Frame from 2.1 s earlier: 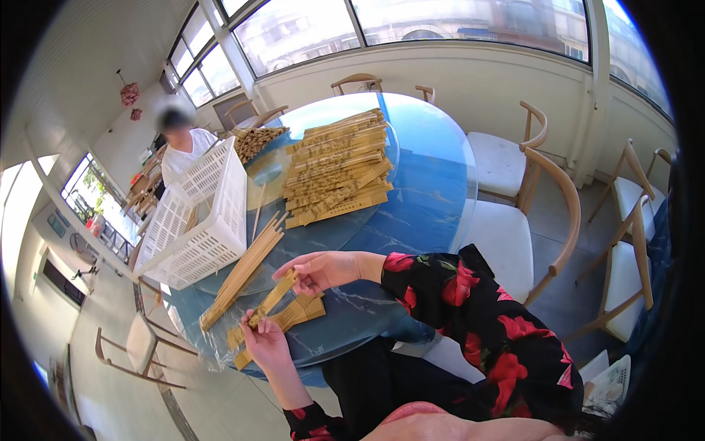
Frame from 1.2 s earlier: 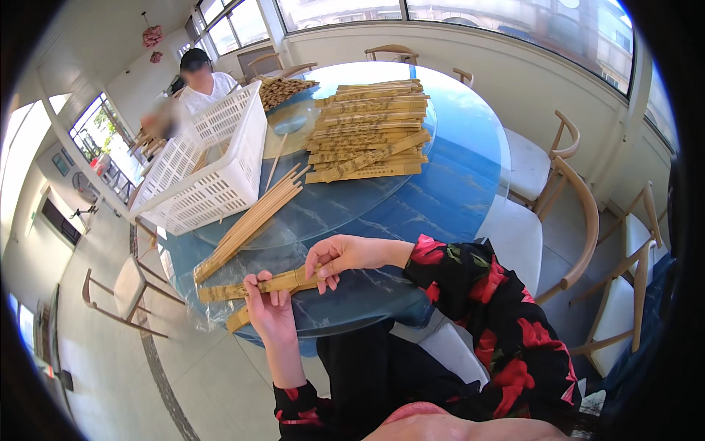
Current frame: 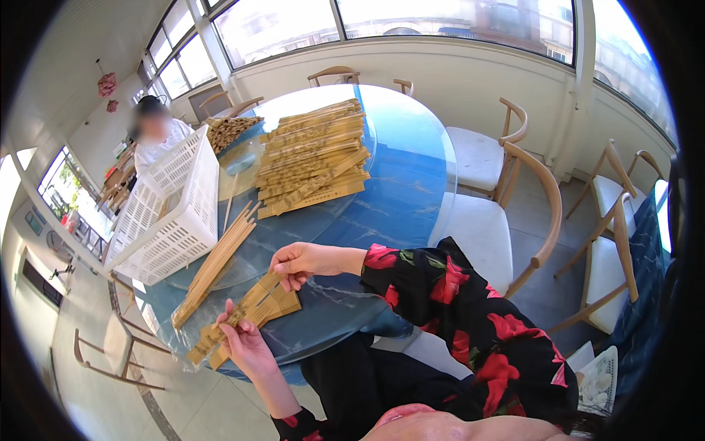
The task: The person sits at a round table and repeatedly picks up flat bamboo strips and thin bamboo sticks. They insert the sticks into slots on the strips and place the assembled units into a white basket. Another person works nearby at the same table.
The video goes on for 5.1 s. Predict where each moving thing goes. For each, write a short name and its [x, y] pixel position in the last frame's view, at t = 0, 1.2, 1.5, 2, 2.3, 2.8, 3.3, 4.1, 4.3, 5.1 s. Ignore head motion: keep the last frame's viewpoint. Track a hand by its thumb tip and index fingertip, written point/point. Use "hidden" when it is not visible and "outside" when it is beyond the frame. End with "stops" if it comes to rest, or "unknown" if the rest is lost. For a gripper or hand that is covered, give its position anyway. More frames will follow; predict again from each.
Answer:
printed brown paper chopstick sleeve: [233, 316] [297, 167] [312, 173] [328, 189] stops
printed brown paper chopstick sleeve: hidden [251, 323] [251, 323] [251, 323] [249, 324] [249, 324] [249, 320] [250, 304] [252, 291] [226, 309]
left hand: [218, 327]/[220, 311] [243, 318]/[242, 308] [265, 311]/[265, 307] [262, 321]/[256, 315] [269, 322]/[258, 310] [264, 321]/[258, 311] [264, 311]/[260, 305] [252, 307]/[248, 303] [238, 308]/[238, 307] [230, 313]/[226, 309]
right hand: [274, 267]/[274, 278] [326, 160]/[325, 149] [286, 237]/[277, 230] [306, 203]/[298, 201] [307, 202]/[296, 196] [289, 300]/[278, 293] [286, 278]/[284, 278] [281, 256]/[272, 258] [283, 222]/[272, 222] [288, 296]/[285, 298]

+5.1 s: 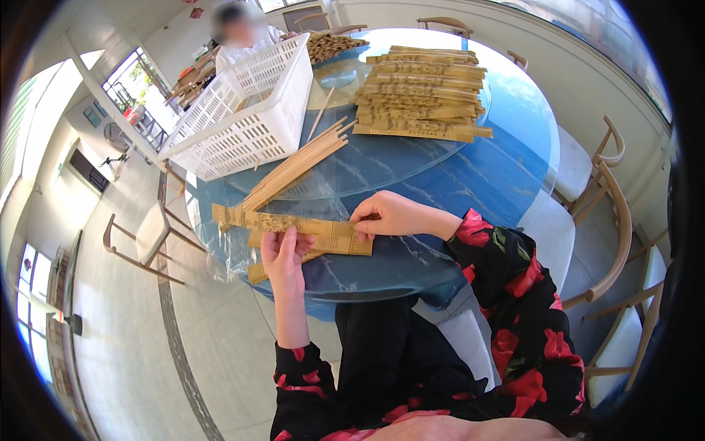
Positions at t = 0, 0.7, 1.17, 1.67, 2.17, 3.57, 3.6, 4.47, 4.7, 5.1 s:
printed brown paper chopstick sleeve: [286, 224] [279, 238] [299, 241] [305, 224] [314, 242] [298, 254] [297, 254] [294, 257] [290, 256] [287, 255]
thin bamboo chopstick: hidden hidden hidden hidden hidden hidden hidden [296, 183] [304, 181] [375, 159]
left hand: [287, 228]/[284, 223] [330, 236]/[323, 229] [334, 239]/[330, 241] [348, 243]/[348, 227] [350, 243]/[348, 220] [352, 240]/[344, 222] [353, 240]/[344, 222] [352, 239]/[346, 223] [343, 239]/[334, 223] [330, 228]/[318, 216]
right hand: [358, 228]/[352, 229] [354, 233]/[352, 237] [350, 238]/[351, 239] [355, 219]/[357, 220] [357, 229]/[357, 229] [358, 224]/[357, 224] [360, 222]/[358, 222] [333, 162]/[329, 159] [336, 156]/[330, 155] [408, 140]/[400, 137]

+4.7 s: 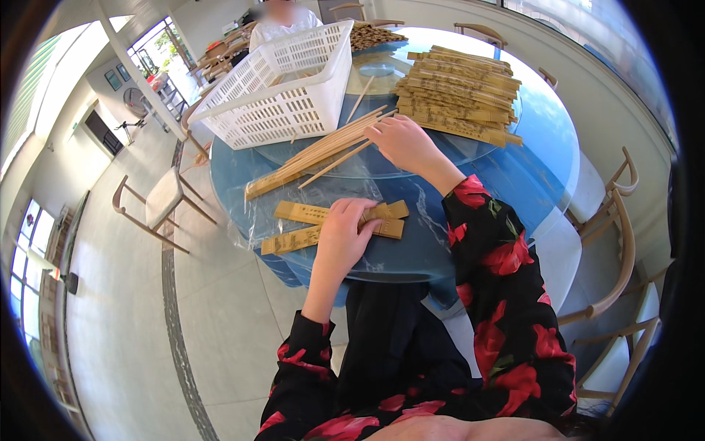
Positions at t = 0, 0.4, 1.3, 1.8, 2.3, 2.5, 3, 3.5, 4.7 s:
printed brown paper chopstick sleeve: [324, 229] [321, 228] [322, 229] [315, 240] [322, 233] [315, 236] [323, 234] [322, 233] [318, 224]
thin bamboo chopstick: [345, 159] [419, 149] [405, 176] [392, 185] [368, 210] [355, 212] hidden hidden hidden
left hand: [376, 221]/[371, 204] [366, 208]/[356, 194] [367, 211]/[360, 195] [351, 201]/[347, 202] [362, 205]/[360, 205] [353, 205]/[352, 204] [364, 207]/[363, 207] [366, 210]/[364, 210] [373, 210]/[371, 210]
right hand: [380, 140]/[374, 138] [453, 136]/[446, 132] [434, 161]/[430, 158] [428, 165]/[426, 161] [383, 211]/[381, 203] [390, 195]/[388, 182] [385, 201]/[397, 209] [382, 217]/[382, 219] [380, 149]/[377, 141]

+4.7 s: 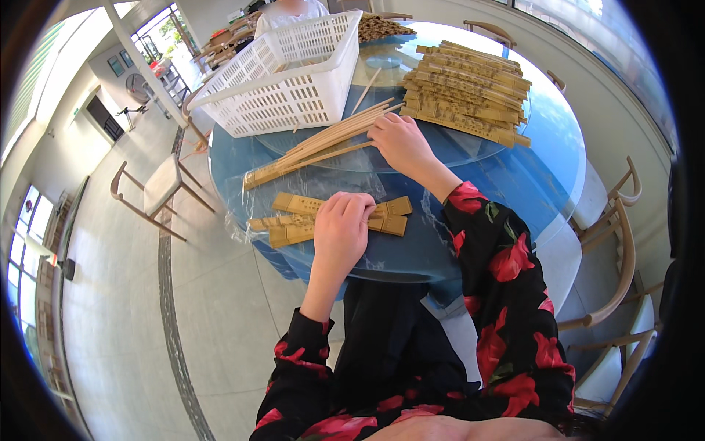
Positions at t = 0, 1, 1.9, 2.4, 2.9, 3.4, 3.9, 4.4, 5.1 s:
printed brown paper chopstick sleeve: [313, 219] [307, 220] [309, 226] [318, 222] [322, 223] [325, 224] [342, 213] [344, 215] [467, 87]
thin bamboo chopstick: [336, 153] [417, 173] [387, 195] [364, 203] hidden hidden hidden hidden hidden
left hand: [369, 206]/[367, 206] [348, 197]/[347, 198] [352, 200]/[351, 201] [355, 201]/[354, 201] [360, 206]/[359, 206] [369, 204]/[365, 194] [348, 210]/[345, 202] [352, 209]/[352, 193] [368, 209]/[361, 188]
right hand: [378, 143]/[375, 136] [454, 157]/[453, 155] [443, 175]/[433, 175] [379, 199]/[368, 193] [387, 207]/[373, 198] [381, 197]/[376, 197] [398, 177]/[386, 180] [386, 183]/[379, 189] [513, 76]/[510, 77]

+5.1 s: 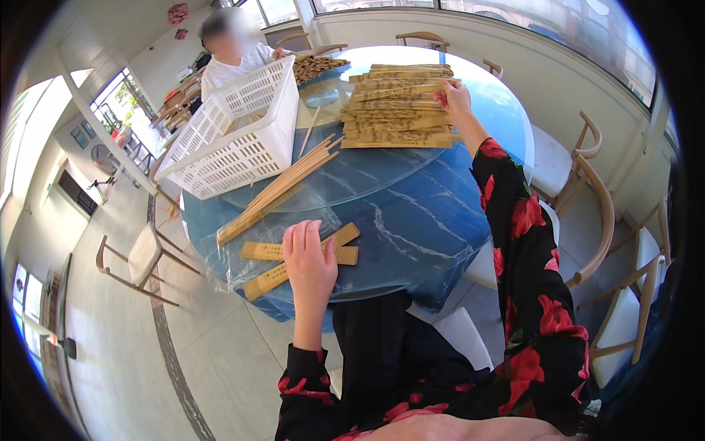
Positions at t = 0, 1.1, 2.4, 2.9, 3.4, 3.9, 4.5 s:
thin bamboo chopstick: hidden [278, 190] [340, 193] [340, 197] [327, 212] [329, 216] [322, 216]
left hand: [330, 241]/[318, 223] [262, 213]/[261, 209] [330, 268]/[323, 250] [319, 256]/[317, 247] [325, 261]/[320, 250] [326, 264]/[321, 250] [310, 253]/[307, 249]
right hand: [441, 78]/[439, 80] [344, 185]/[337, 182] [351, 194]/[346, 193] [349, 198]/[347, 198] [333, 226]/[340, 224] [336, 227]/[343, 224] [332, 225]/[332, 218]

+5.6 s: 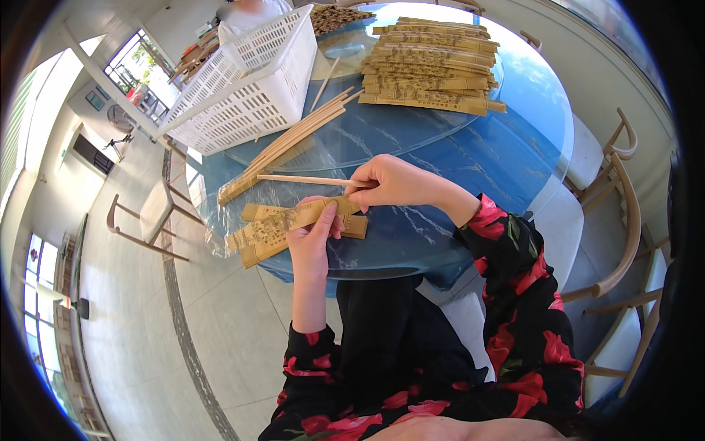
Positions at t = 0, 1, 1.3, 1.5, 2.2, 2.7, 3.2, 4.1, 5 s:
thin bamboo chopstick: [334, 182] [343, 175] [346, 179] [346, 180] [345, 175] [343, 180] [366, 154] [394, 168] [359, 183]
printed brown paper chopstick sleeve: [293, 220] [306, 204] [306, 217] [305, 216] [310, 224] [309, 224] [302, 221] [299, 225] [278, 238]
left hand: [330, 204]/[328, 202] [348, 208]/[343, 184] [353, 209]/[348, 190] [350, 208]/[348, 191] [352, 208]/[345, 188] [349, 207]/[343, 190] [343, 202]/[335, 186] [338, 197]/[332, 187] [317, 198]/[316, 198]
right hand: [354, 198]/[351, 201] [356, 193]/[362, 194] [356, 197]/[361, 196] [356, 198]/[362, 197] [357, 193]/[362, 192] [355, 194]/[360, 195] [376, 152]/[371, 161] [392, 172]/[392, 172] [382, 175]/[385, 172]

